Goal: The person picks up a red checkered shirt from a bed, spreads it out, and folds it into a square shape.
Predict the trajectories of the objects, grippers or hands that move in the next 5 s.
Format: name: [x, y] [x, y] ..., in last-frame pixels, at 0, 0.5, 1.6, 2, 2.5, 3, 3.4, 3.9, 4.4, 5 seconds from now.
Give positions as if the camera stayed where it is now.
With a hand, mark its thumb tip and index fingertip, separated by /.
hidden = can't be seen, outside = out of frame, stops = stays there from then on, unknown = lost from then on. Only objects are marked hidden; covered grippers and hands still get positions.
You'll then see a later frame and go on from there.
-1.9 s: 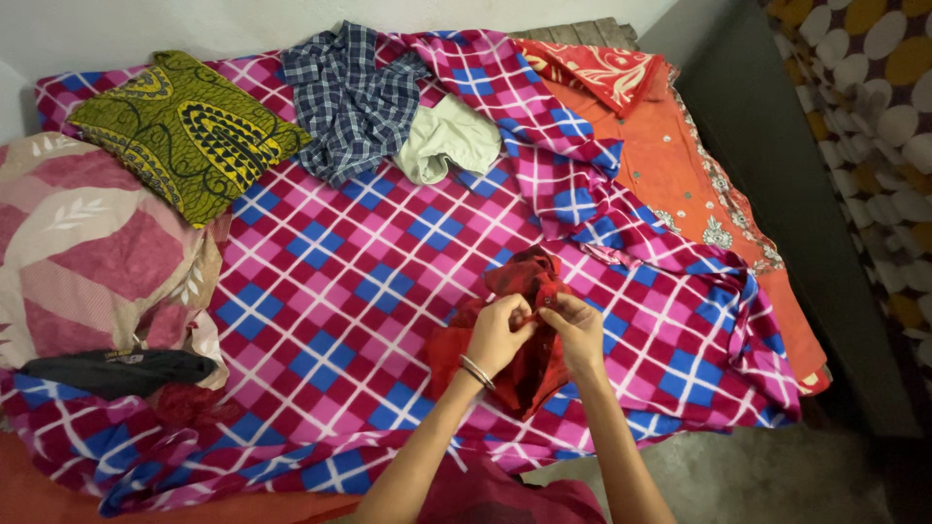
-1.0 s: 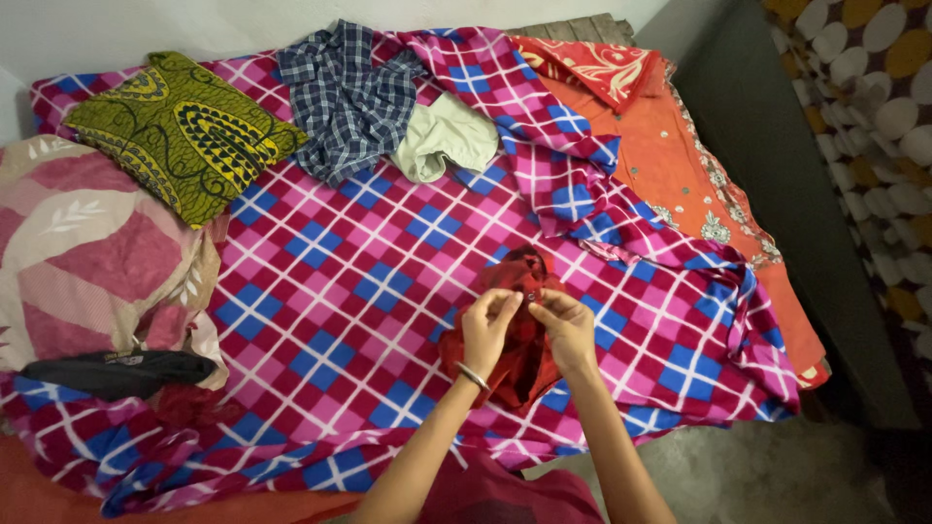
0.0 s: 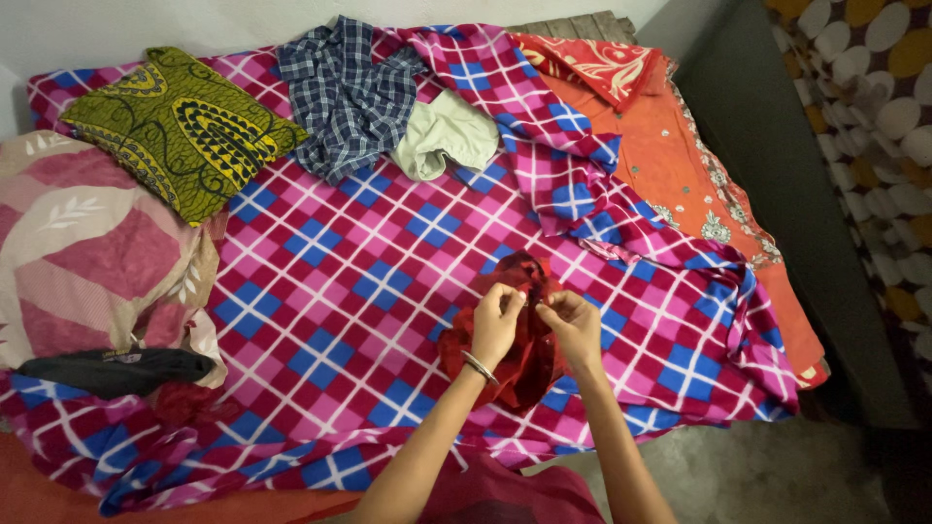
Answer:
left hand: [522, 294]/[519, 301] [528, 302]/[524, 298] [528, 306]/[528, 305] [527, 305]/[525, 304] [530, 307]/[527, 301] [528, 303]/[525, 308] [529, 304]/[529, 308] [536, 298]/[538, 304] stops
right hand: [540, 306]/[543, 303] [538, 309]/[539, 302] [531, 323]/[535, 316] [535, 317]/[534, 311] [536, 319]/[532, 315] [536, 320]/[532, 314] [541, 319]/[538, 315] stops

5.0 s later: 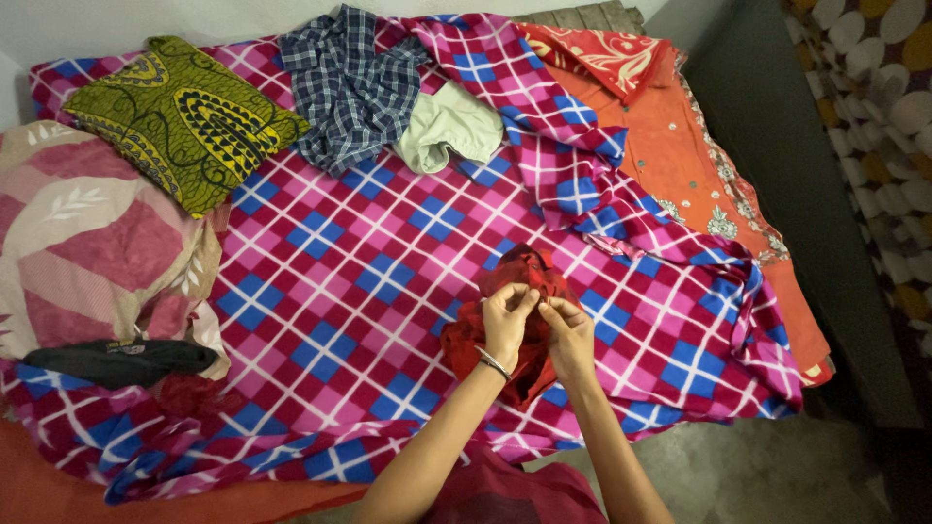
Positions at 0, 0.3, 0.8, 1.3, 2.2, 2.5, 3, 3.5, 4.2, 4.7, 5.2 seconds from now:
left hand: [537, 290]/[537, 295] [540, 297]/[538, 298] [537, 302]/[538, 299] [532, 299]/[532, 296] [539, 302]/[536, 300] [526, 289]/[529, 296] [528, 319]/[522, 315] [544, 329]/[540, 325] [551, 335]/[547, 328] [533, 330]/[531, 326] [505, 325]/[506, 321]
right hand: [547, 308]/[542, 302] [547, 308]/[547, 300] [544, 310]/[544, 304] [546, 309]/[541, 302] [550, 296]/[542, 292] [528, 328]/[536, 323] [558, 311]/[572, 315] [553, 322]/[556, 326] [563, 328]/[568, 326] [543, 322]/[549, 320] [509, 327]/[524, 320]

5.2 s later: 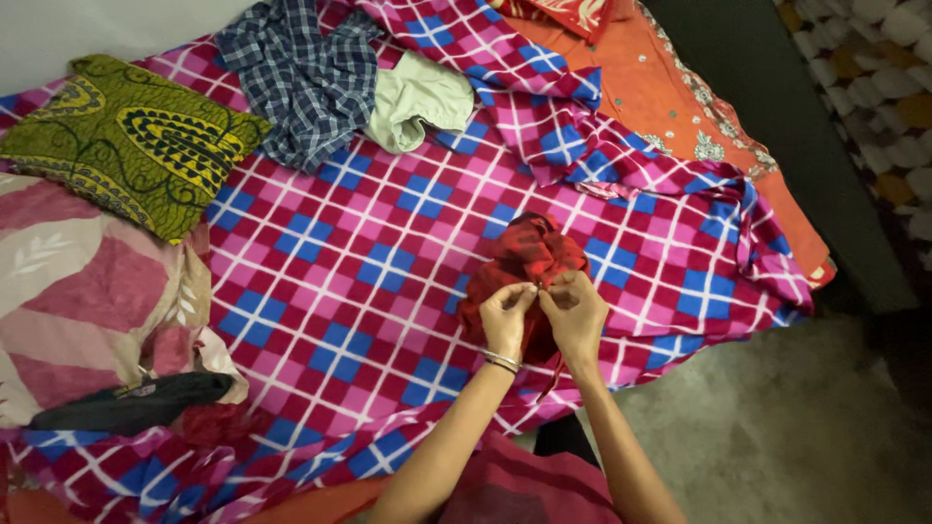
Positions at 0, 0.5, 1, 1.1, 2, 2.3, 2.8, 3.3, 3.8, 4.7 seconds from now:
left hand: [533, 290]/[532, 286] [525, 290]/[523, 288] [543, 281]/[541, 284] [542, 278]/[543, 282] [520, 273]/[520, 267] [522, 274]/[523, 267] [521, 266]/[526, 267] [519, 259]/[523, 262] [548, 289]/[530, 282] [533, 302]/[530, 274]
right hand: [541, 292]/[556, 282] [537, 292]/[550, 277] [544, 288]/[555, 272] [542, 285]/[555, 271] [533, 278]/[530, 277] [533, 278]/[532, 273] [530, 276]/[527, 274] [528, 273]/[526, 271] [544, 260]/[555, 258] [532, 291]/[534, 287]

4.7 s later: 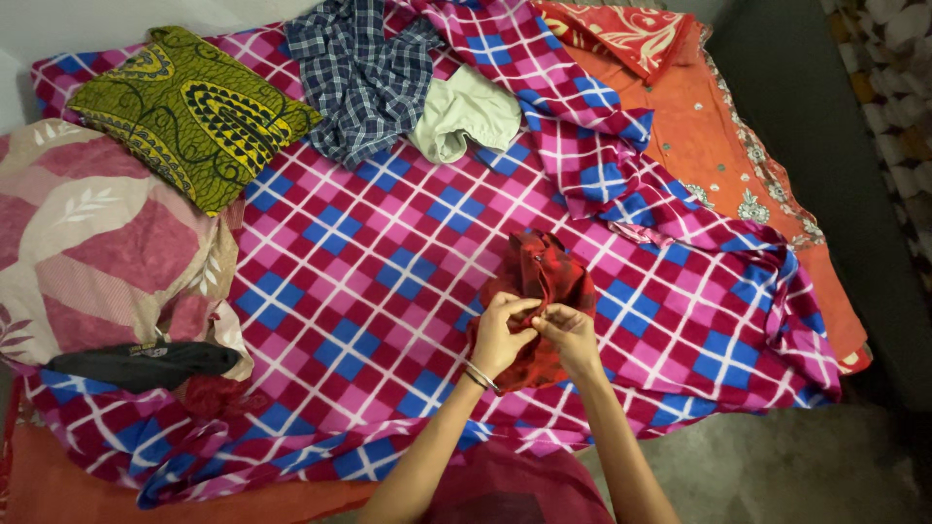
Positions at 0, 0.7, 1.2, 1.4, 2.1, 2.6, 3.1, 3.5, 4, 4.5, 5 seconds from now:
left hand: [535, 331]/[536, 303] [530, 323]/[526, 317] [537, 327]/[537, 322] [534, 325]/[529, 321] [533, 314]/[529, 310] [538, 314]/[537, 311] [543, 310]/[542, 311] [542, 309]/[540, 305] [543, 307]/[540, 308] [545, 302]/[539, 303] [546, 313]/[537, 308]
right hand: [536, 319]/[538, 315] [542, 317]/[540, 312] [546, 318]/[544, 314] [544, 318]/[543, 318] [541, 323]/[545, 317] [547, 326]/[549, 315] [545, 334]/[548, 324] [548, 322]/[549, 312] [547, 323]/[546, 314] [557, 314]/[548, 314] [560, 311]/[558, 308]

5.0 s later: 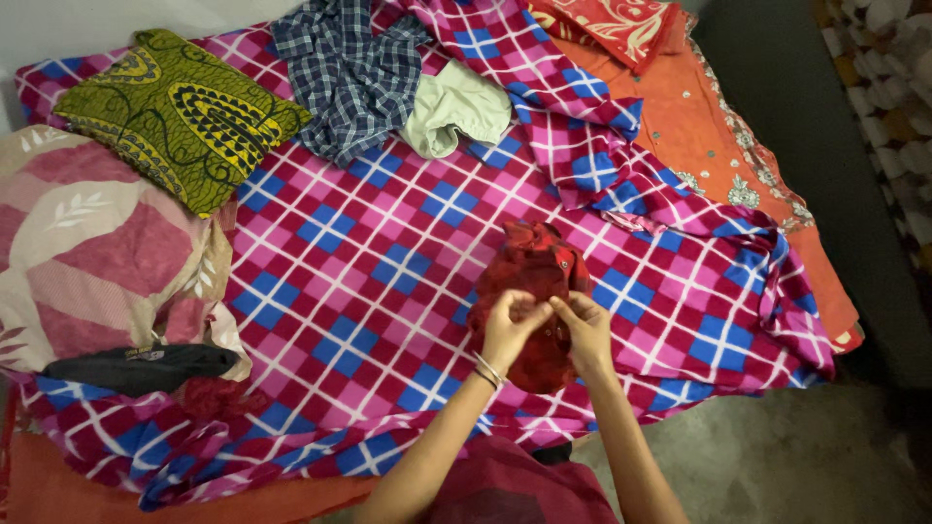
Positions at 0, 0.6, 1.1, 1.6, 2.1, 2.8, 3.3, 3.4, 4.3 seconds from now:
left hand: [540, 303]/[532, 299] [534, 309]/[531, 308] [524, 309]/[519, 309] [531, 317]/[530, 312] [530, 315]/[529, 313] [533, 318]/[540, 320] [535, 310]/[529, 327] [533, 309]/[528, 325] [532, 313]/[535, 314]
right hand: [554, 300]/[552, 298] [545, 318]/[543, 311] [559, 308]/[561, 306] [543, 319]/[546, 313] [541, 325]/[544, 319] [547, 332]/[545, 321] [539, 328]/[544, 324] [541, 325]/[543, 321] [544, 320]/[546, 312]

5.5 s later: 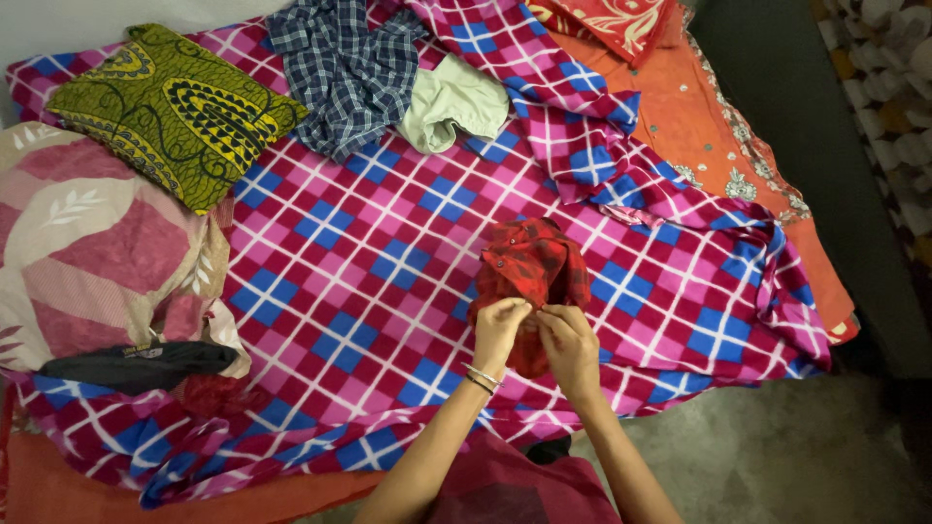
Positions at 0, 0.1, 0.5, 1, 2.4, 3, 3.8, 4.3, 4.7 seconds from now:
red checkered shirt: [532, 293] [531, 292] [530, 291] [530, 292] [529, 294] [528, 292] [533, 307] [537, 308] [546, 314]
left hand: [532, 307]/[536, 306] [531, 305]/[536, 311] [534, 306]/[532, 314] [529, 307]/[529, 309] [543, 319]/[532, 310] [533, 306]/[523, 304] [556, 345]/[548, 336] [531, 291]/[533, 280] [569, 320]/[567, 319]
right hand: [541, 322]/[542, 311] [540, 323]/[540, 313] [542, 314]/[545, 306] [535, 318]/[535, 311] [555, 306]/[551, 315] [543, 321]/[541, 316] [547, 328]/[543, 307] [577, 318]/[565, 310] [579, 311]/[578, 296]

